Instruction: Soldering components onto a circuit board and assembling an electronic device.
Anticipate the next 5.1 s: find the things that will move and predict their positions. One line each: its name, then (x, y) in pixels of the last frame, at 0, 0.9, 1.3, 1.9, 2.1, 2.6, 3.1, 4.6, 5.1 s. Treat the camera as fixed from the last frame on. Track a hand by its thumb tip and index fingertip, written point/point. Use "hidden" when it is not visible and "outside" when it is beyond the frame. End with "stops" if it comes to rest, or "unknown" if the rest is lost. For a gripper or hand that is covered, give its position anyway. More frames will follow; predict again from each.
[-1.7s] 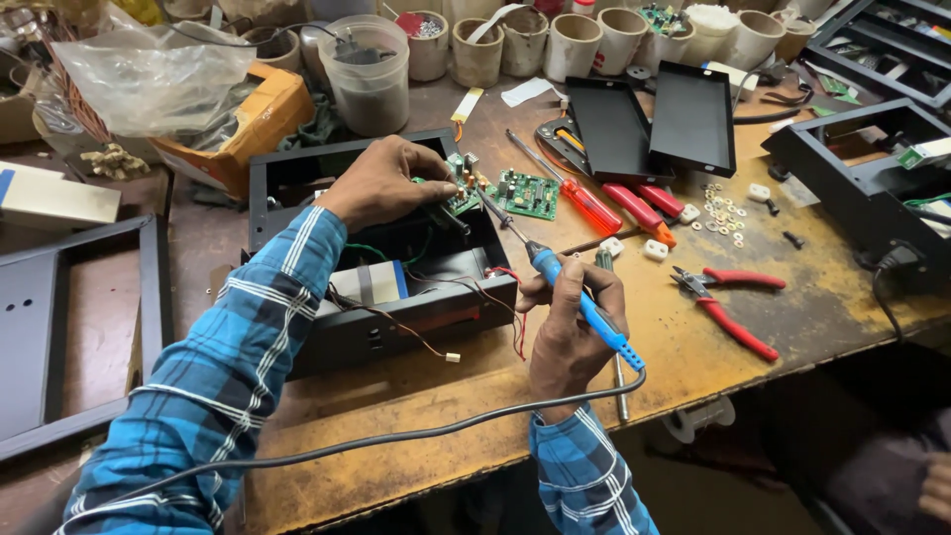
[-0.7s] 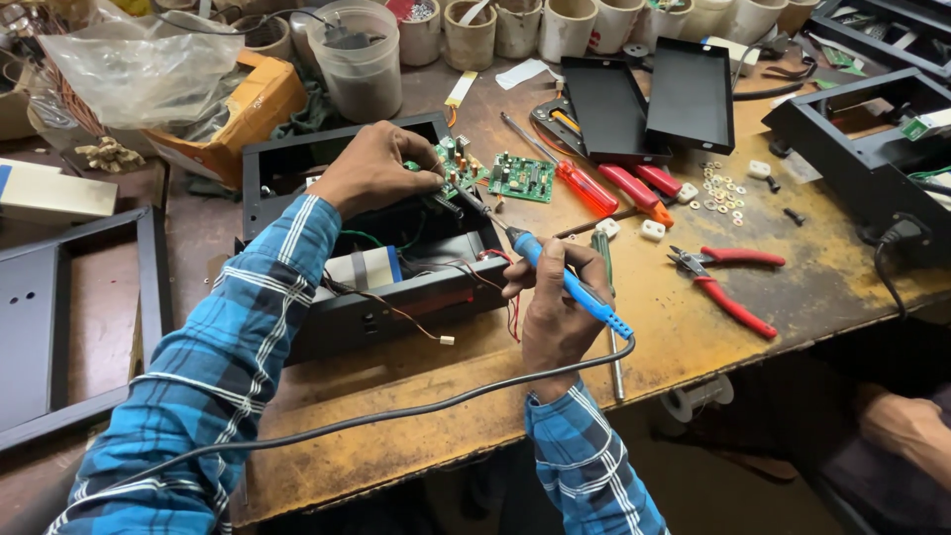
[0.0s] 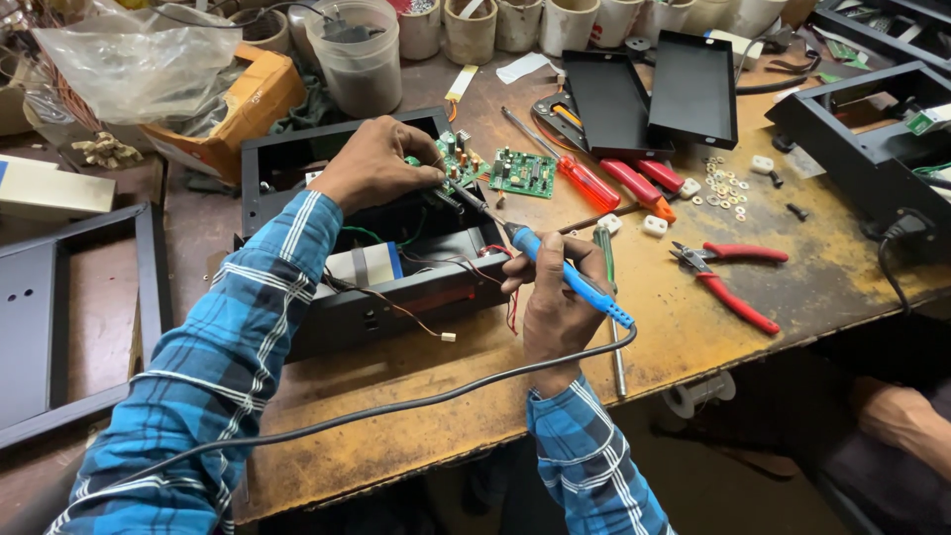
right hand: (554, 238)/(543, 244) (554, 241)/(542, 251) (554, 235)/(544, 243) (558, 235)/(546, 242) (558, 235)/(546, 241) (556, 235)/(543, 241) (557, 234)/(545, 241) (576, 236)/(560, 243) (576, 236)/(559, 245)

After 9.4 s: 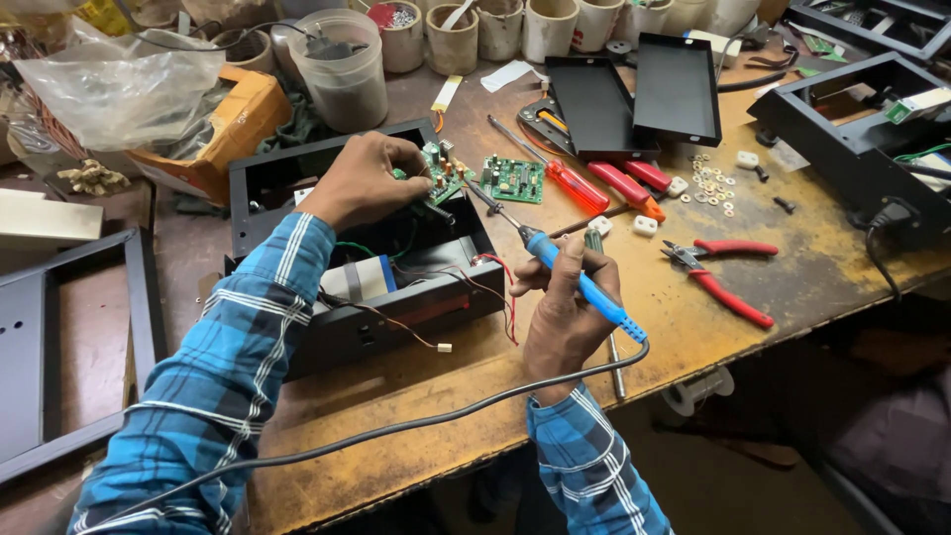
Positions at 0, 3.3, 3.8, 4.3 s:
thin green wire: (412, 232) (328, 309) stops
left hand: (423, 186)/(421, 177) outside outside/(328, 517) outside

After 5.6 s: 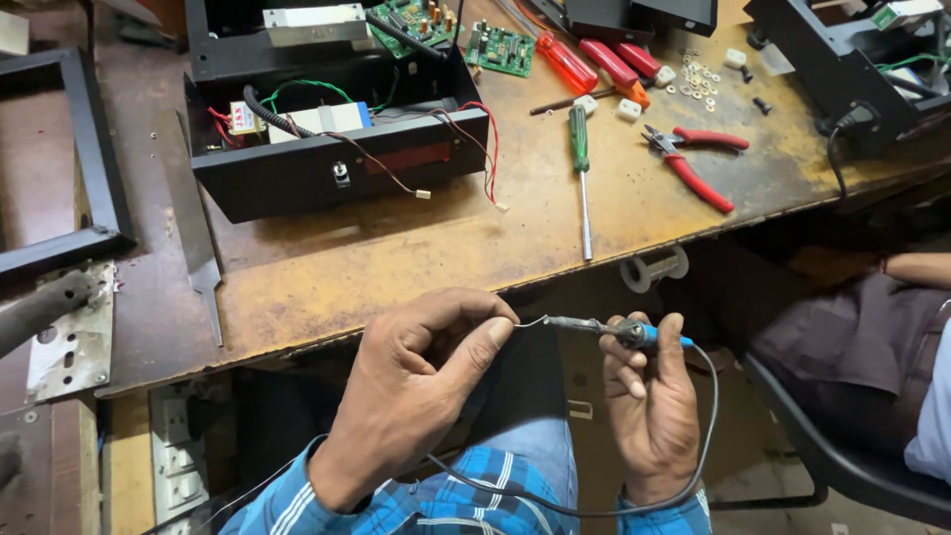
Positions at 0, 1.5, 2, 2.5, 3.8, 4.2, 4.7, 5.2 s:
blue soldering iron: (630, 334) (617, 334) (612, 335) (607, 333) (680, 209) (669, 191) (676, 184) (683, 200)
thin green wire: (389, 89) (389, 89) (389, 89) (389, 89) hidden hidden (427, 36) (415, 52)
left hand: (503, 331)/(510, 329) (510, 335)/(515, 332) (506, 337)/(515, 329) (504, 335)/(513, 328) (433, 19)/(417, 7) outside outside outside
right hand: (685, 320)/(641, 322) (665, 320)/(622, 325) (659, 320)/(618, 326) (653, 318)/(612, 325) (734, 209)/(696, 204) (722, 189)/(687, 182) (730, 183)/(694, 174) (740, 199)/(704, 189)

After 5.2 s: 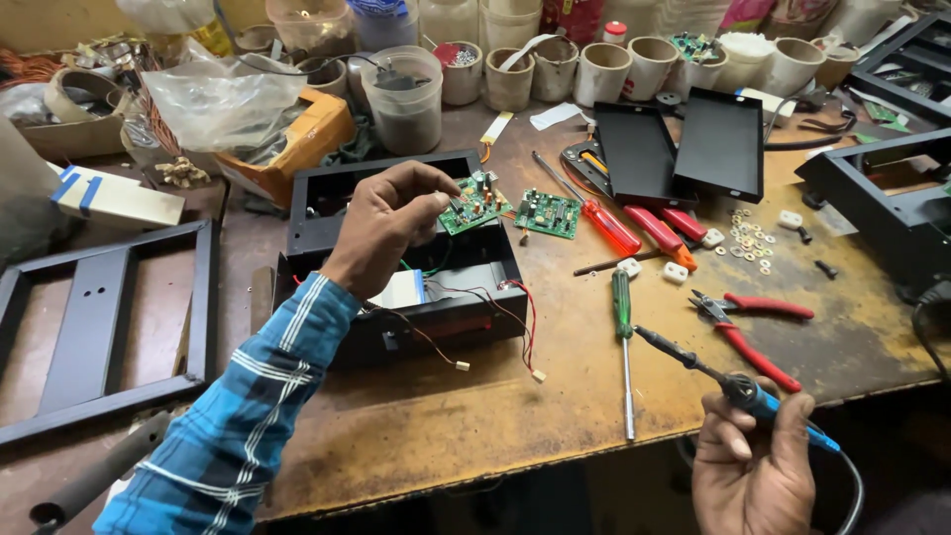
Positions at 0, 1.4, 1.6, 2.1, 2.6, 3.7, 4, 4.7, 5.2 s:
blue soldering iron: (743, 392) (732, 399) (728, 394) (724, 398) (731, 399) (686, 347) (647, 315) (614, 295) (668, 305)
thin green wire: (444, 256) (425, 226) (426, 236) (428, 234) (418, 235) (448, 263) (454, 254) (450, 261) (464, 258)
left hand: (442, 200)/(452, 195) (392, 143)/(399, 147) (403, 154)/(419, 159) (404, 157)/(412, 156) (390, 151)/(397, 152) (466, 221)/(469, 212) (471, 213)/(473, 205) (467, 207)/(461, 204) (448, 178)/(449, 187)
right hand: (816, 402)/(767, 382) (803, 410)/(754, 400) (799, 404)/(748, 390) (793, 410)/(742, 395) (799, 414)/(751, 405) (750, 362)/(711, 343) (695, 325)/(662, 309) (649, 299)/(617, 286) (714, 318)/(683, 302)

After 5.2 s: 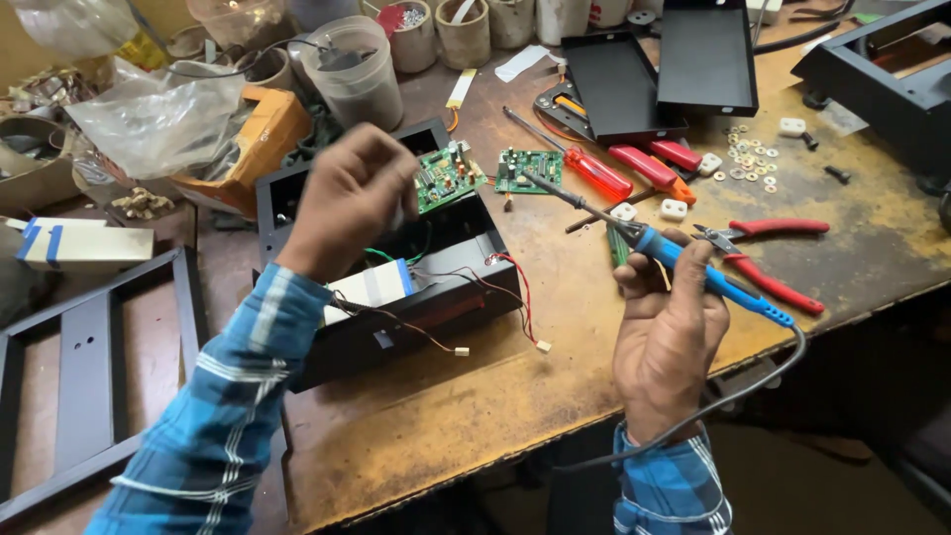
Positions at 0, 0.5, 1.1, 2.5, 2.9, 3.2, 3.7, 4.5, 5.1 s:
blue soldering iron: (654, 245) (636, 243) (628, 248) (587, 250) (566, 248) (557, 245) (548, 245) (538, 247) (537, 245)
left hand: (390, 153)/(394, 164) (413, 185)/(415, 172) (443, 192)/(444, 183) (433, 186)/(435, 175) stops
right hand: (705, 252)/(670, 239) (684, 247)/(649, 236) (676, 249)/(641, 239) (610, 242)/(592, 234) (585, 240)/(575, 233) (575, 239)/(567, 234) (565, 237)/(558, 231) (550, 241)/(545, 233) (546, 242)/(542, 231)

